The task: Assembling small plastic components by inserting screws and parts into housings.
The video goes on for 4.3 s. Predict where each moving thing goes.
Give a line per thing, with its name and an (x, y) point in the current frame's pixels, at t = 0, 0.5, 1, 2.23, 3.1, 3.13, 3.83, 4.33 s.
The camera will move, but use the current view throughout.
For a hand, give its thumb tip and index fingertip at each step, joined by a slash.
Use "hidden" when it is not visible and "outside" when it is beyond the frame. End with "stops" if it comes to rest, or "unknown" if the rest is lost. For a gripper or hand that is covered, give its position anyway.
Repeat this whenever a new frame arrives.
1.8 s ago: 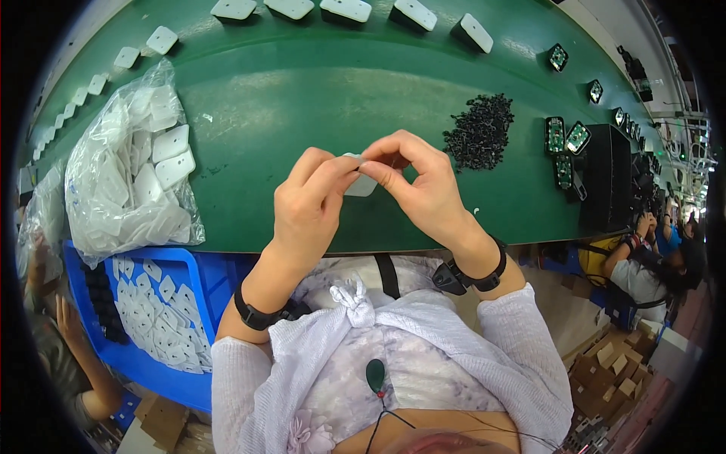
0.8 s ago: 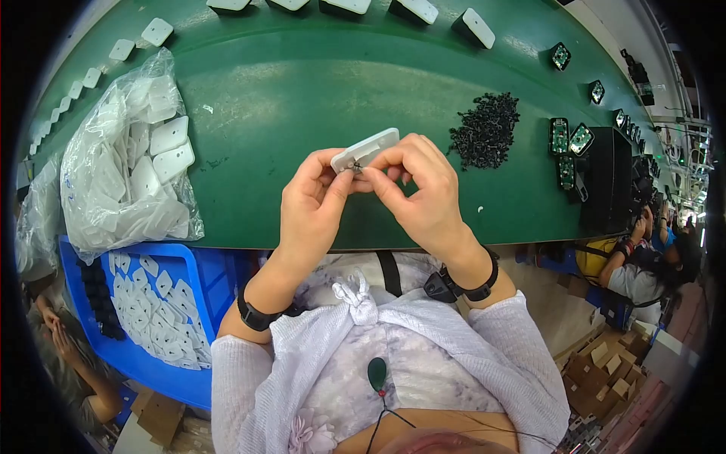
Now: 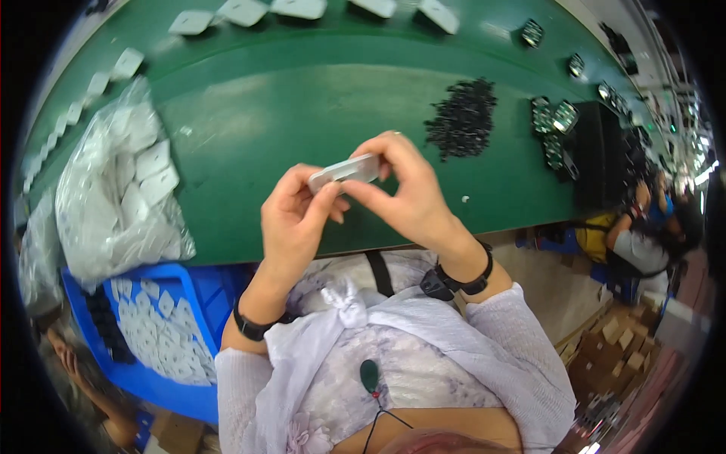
white plastic cover: (344, 173) (296, 160) (278, 156) (281, 153) (281, 153) (281, 153) (302, 148) (302, 162)
black housing with circuit board: (541, 116) (522, 103) (502, 90) (316, 164) (393, 124) (389, 121) (324, 122) (298, 149)
small black plastic pin: (307, 164) (287, 156) (274, 149) (277, 148) (277, 148) (277, 148) (310, 145) hidden
left hand: (334, 184)/(335, 182) (274, 146)/(279, 139) (277, 156)/(256, 131) (339, 182)/(306, 126) (308, 177)/(274, 151) (305, 173)/(250, 146) (275, 172)/(273, 131) (260, 180)/(276, 136)
right hand: (353, 183)/(363, 158) (485, 98)/(510, 84) (492, 94)/(499, 86) (349, 163)/(346, 148) (372, 162)/(387, 89) (365, 152)/(396, 82) (347, 133)/(333, 103) (322, 155)/(298, 130)

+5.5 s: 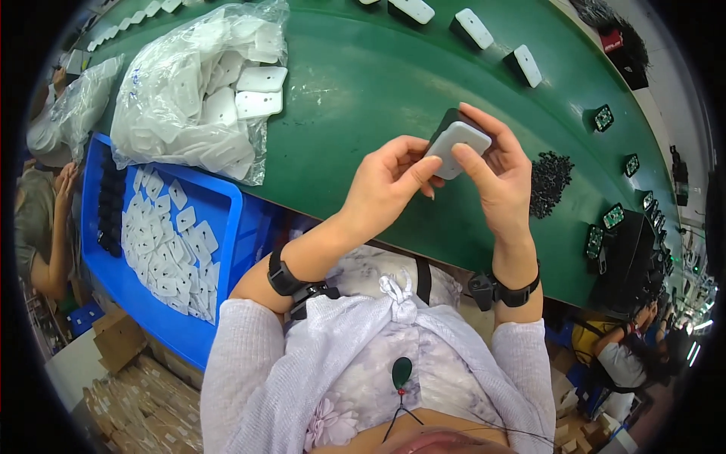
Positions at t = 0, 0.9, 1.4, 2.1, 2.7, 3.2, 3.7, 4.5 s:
white plastic cover: (457, 150) (542, 92) (535, 77) stops
white plastic cover: (259, 104) (254, 74) (334, 96) (447, 165) (453, 171) (459, 165) (450, 172) (372, 142)
black housing with circuit board: (454, 132) (534, 96) (528, 82) stops
small black plastic pin: hidden hidden hidden (505, 146) (447, 173) (441, 172) (435, 176) (363, 133)
left hand: (437, 161)/(439, 152) (245, 79)/(240, 73) (311, 111)/(308, 95) (422, 165)/(432, 154) (432, 173)/(445, 164) (435, 177)/(439, 174) (428, 177)/(427, 177) (355, 112)/(362, 113)
right hand: (455, 149)/(464, 109) (544, 80)/(541, 76) (546, 119)/(547, 111) (511, 155)/(513, 146) (454, 182)/(461, 172) (449, 180)/(459, 181) (449, 186)/(478, 172) (597, 97)/(614, 107)

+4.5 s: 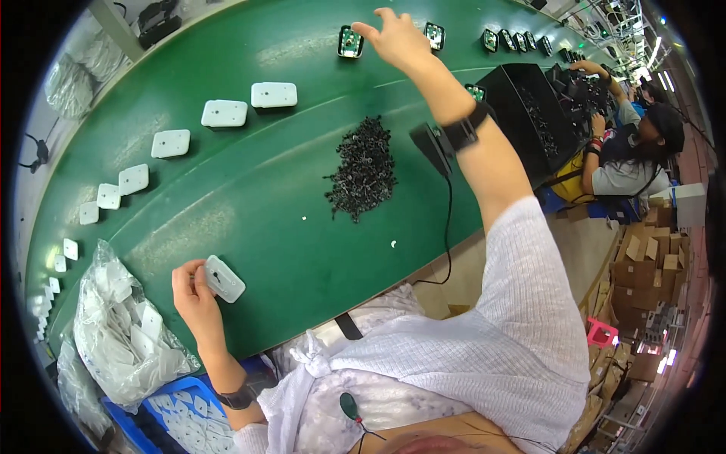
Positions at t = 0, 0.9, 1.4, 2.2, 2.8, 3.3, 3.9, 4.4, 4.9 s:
white plastic cover: (223, 278) (251, 260) (250, 278) (244, 257) (271, 120) (313, 62) (277, 78) stops
white plastic cover: hidden hidden hidden (148, 330) (142, 320) (138, 314) (208, 276) (263, 279) (262, 285)
black housing with circuit board: (351, 42) (275, 218) (250, 266) (232, 245) (256, 109) (311, 72) (277, 87) stops
small black plastic pin: (217, 275) (256, 256) hidden hidden hidden hidden hidden hidden hidden
left hand: (198, 268)/(202, 263) (251, 278)/(235, 251) (236, 295)/(235, 266) (246, 269)/(240, 257) (168, 297)/(140, 301) (140, 317)/(133, 317) (196, 288)/(193, 280) (253, 279)/(253, 260) (270, 282)/(266, 275)
right hand: (351, 27)/(380, 12) (299, 220)/(274, 202) (271, 267)/(241, 262) (248, 256)/(230, 224) (271, 115)/(265, 86) (306, 62)/(302, 53) (327, 152)/(328, 144) (321, 176)/(314, 174) (275, 276)/(272, 268)

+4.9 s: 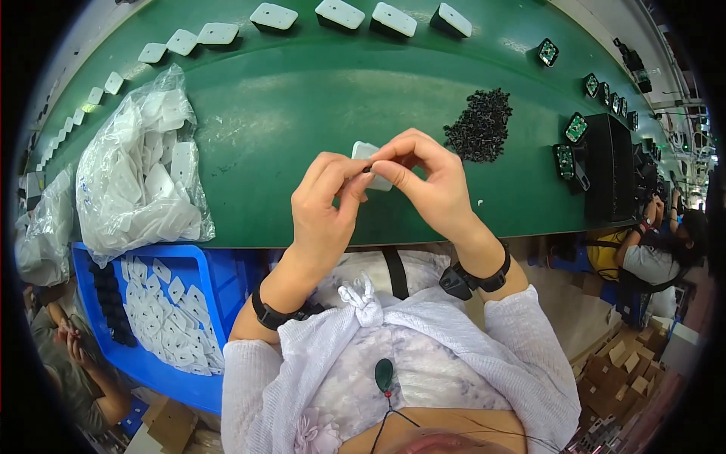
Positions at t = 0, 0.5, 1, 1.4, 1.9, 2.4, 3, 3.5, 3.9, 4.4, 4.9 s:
white plastic cover: (372, 166) (363, 160) (362, 158) (358, 169) (383, 165) (290, 161) (316, 163) (323, 172) (323, 184) (333, 170) (345, 153)
black housing with circuit board: (564, 161) (564, 161) (564, 161) (564, 161) (564, 161) (557, 153) (402, 193) (353, 170) (328, 173) (334, 159) (346, 130)
small black plastic pin: (368, 169) (357, 167) (353, 171) (355, 177) (362, 169) (284, 154) (319, 160) hidden hidden hidden hidden
left hand: (365, 175)/(367, 165) (348, 175)/(350, 158) (349, 178)/(348, 172) (345, 178)/(341, 178) (351, 170)/(359, 162) (273, 137)/(271, 129) (300, 182)/(299, 142) (308, 186)/(311, 145) (294, 192)/(314, 162) (320, 187)/(315, 150) (337, 170)/(344, 160)
right hand: (379, 168)/(380, 159) (372, 176)/(379, 171) (363, 172)/(372, 174) (372, 176)/(393, 157) (374, 179)/(392, 165) (548, 152)/(568, 148) (409, 221)/(415, 202) (377, 188)/(363, 154) (353, 186)/(332, 159) (354, 168)/(335, 134) (347, 149)/(348, 110)

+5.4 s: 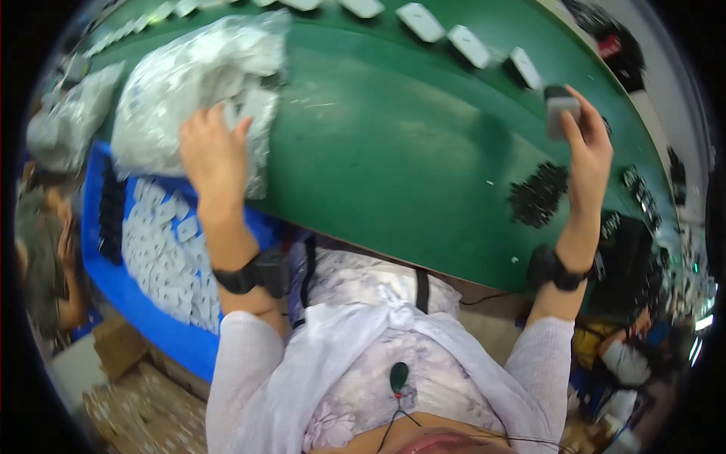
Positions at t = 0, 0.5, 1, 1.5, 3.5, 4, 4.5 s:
white plastic cover: (561, 118) (555, 101) (544, 88) stops
white plastic cover: hidden hidden (357, 138) (444, 191) (467, 199) (423, 168) (393, 167)
black housing with circuit board: (558, 100) (548, 106) (536, 92) stops
black housing with circuit board: (602, 134) (602, 134) (602, 134) (602, 134) (602, 134) (602, 134) (565, 95)
small black plastic pin: hidden hidden hidden hidden hidden (391, 159) (368, 159)
left hand: (241, 121)/(220, 105) (208, 114)/(205, 102) (315, 128)/(320, 114) (413, 181)/(416, 169) (431, 200)/(433, 199) (379, 140)/(384, 138) (372, 173)/(367, 129)
right hand: (564, 111)/(566, 89) (549, 93)/(547, 86) (532, 160)/(538, 156) (511, 184)/(514, 184) (441, 206)/(457, 195) (531, 131)/(556, 120) (557, 96)/(567, 78)

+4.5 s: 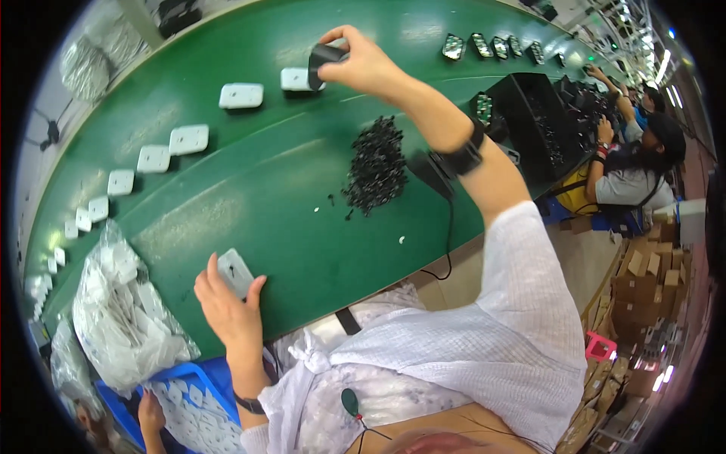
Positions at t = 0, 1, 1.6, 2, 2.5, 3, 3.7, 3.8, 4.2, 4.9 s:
white plastic cover: (236, 274) (270, 272) (265, 249) (286, 210) (354, 56) (355, 61) (344, 63) stops
white plastic cover: hidden hidden hidden hidden hidden (151, 289) (179, 272) (238, 267) (286, 266) (275, 249)
black housing with circuit board: (326, 64) (252, 274) (241, 246) (258, 209) (352, 63) (352, 70) (342, 72) stops
small black plastic pin: hidden hidden hidden hidden (339, 193) (339, 193) (320, 195) (310, 206) (291, 246) (284, 247)
left hand: (245, 274)/(211, 254) (242, 291)/(244, 262) (259, 271)/(254, 256) (237, 267)/(220, 252) (162, 321)/(146, 291) (154, 306)/(140, 277) (170, 278)/(166, 263) (226, 265)/(224, 250) (285, 263)/(283, 251) (274, 270)/(270, 255)
right hand: (323, 71)/(324, 43) (286, 271)/(256, 259) (265, 265)/(242, 222) (272, 224)/(253, 175) (347, 54)/(344, 42) (347, 52)/(348, 44) (323, 204)/(321, 199) (315, 214)/(305, 213) (289, 255)/(284, 242) (287, 256)/(288, 250)

